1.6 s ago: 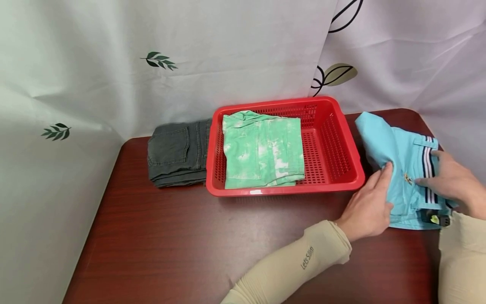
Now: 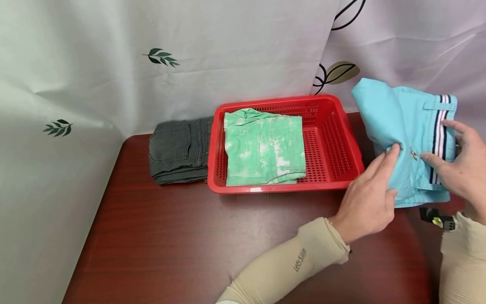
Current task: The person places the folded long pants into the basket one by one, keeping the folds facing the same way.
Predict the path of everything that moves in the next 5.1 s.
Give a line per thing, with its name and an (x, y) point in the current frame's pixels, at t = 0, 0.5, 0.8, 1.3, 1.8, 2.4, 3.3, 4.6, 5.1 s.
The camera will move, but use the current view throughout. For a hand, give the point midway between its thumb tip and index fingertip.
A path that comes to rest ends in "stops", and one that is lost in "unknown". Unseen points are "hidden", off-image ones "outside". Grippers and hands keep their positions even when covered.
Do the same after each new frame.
light blue folded pants: (407, 142) (406, 134) (403, 131) (396, 129) (390, 128) (378, 127) (349, 126) (313, 124) (300, 123)
left hand: (401, 169) (392, 160) (379, 154) (370, 143) (361, 140) (346, 138) (317, 137) (281, 136) (267, 135)
right hand: (443, 136) (451, 130) (447, 126) (442, 125) (434, 124) (426, 120) (391, 117) (351, 113) (340, 111)

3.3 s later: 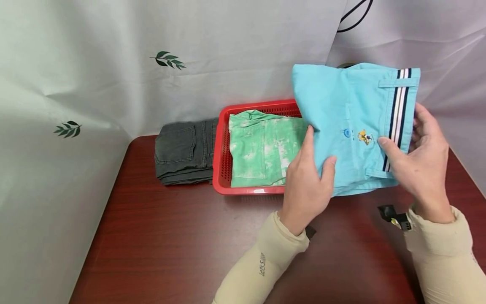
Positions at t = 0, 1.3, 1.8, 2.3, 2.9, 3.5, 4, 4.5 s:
light blue folded pants: (355, 127) (318, 126) (305, 125) (294, 125) (278, 127) (267, 132) (269, 137) (268, 139)
left hand: (322, 139) (286, 138) (272, 136) (260, 135) (246, 138) (234, 140) (236, 143) (235, 147)
right hand: (397, 118) (356, 115) (345, 112) (320, 119) (302, 125) (289, 135) (287, 143) (286, 146)

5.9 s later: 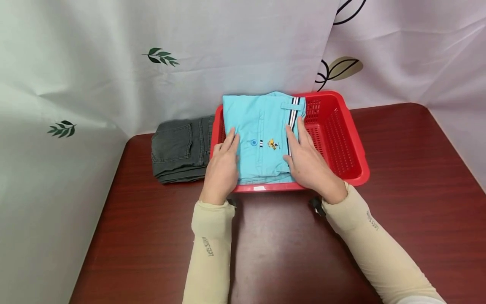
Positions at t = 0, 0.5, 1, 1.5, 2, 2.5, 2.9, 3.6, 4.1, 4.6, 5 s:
left hand: (233, 144) (234, 146) (235, 145) (233, 142) (226, 140) (214, 139) (202, 140) (173, 146) unknown
right hand: (283, 142) (285, 146) (285, 144) (283, 143) (282, 140) (280, 140) (278, 140) (271, 142) (257, 149) (241, 159) (231, 166)

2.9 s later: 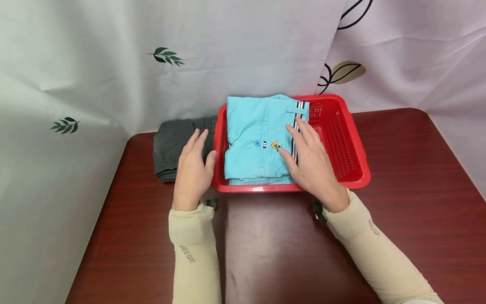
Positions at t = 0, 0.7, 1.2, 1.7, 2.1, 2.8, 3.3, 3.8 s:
left hand: (205, 140) (176, 145) unknown
right hand: (281, 141) (274, 143) (260, 150) (245, 159) (234, 166) (215, 180) (206, 190) (202, 199)

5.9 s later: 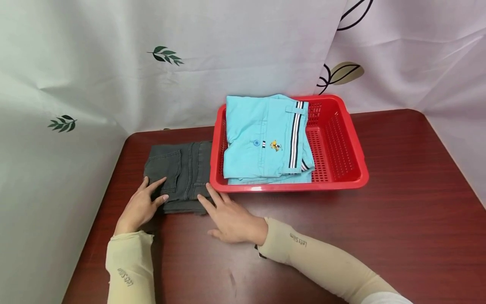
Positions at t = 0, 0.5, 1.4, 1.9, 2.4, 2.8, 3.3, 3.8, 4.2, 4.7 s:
dark gray folded jeans: (180, 177) (179, 179) (179, 179) (179, 179) (176, 182) (175, 187) (173, 187) (171, 188) (170, 188) (166, 187)
left hand: (160, 188) (153, 184) (138, 174) (139, 174) (137, 179) (136, 182) (135, 181) (131, 184) (129, 185) (127, 185)
right hand: (198, 216) (199, 199) (197, 184) (202, 184) (201, 181) (202, 178) unknown

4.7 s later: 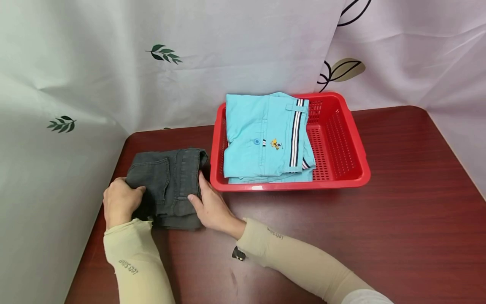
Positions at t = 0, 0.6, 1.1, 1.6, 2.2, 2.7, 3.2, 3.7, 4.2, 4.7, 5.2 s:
dark gray folded jeans: (166, 187) (164, 184) (162, 181) (160, 178) (160, 171) (163, 166) (171, 160) (181, 153) (192, 148) (202, 145) (210, 142)
left hand: (127, 185) (124, 183) (120, 178) (115, 174) (114, 170) (116, 165) (121, 160) (133, 153) (145, 149) (156, 147) (164, 144)
right hand: (189, 182) (186, 182) (184, 181) (185, 177) (189, 170) (197, 161) (207, 152) (216, 144) (227, 137) (237, 132) (247, 128)

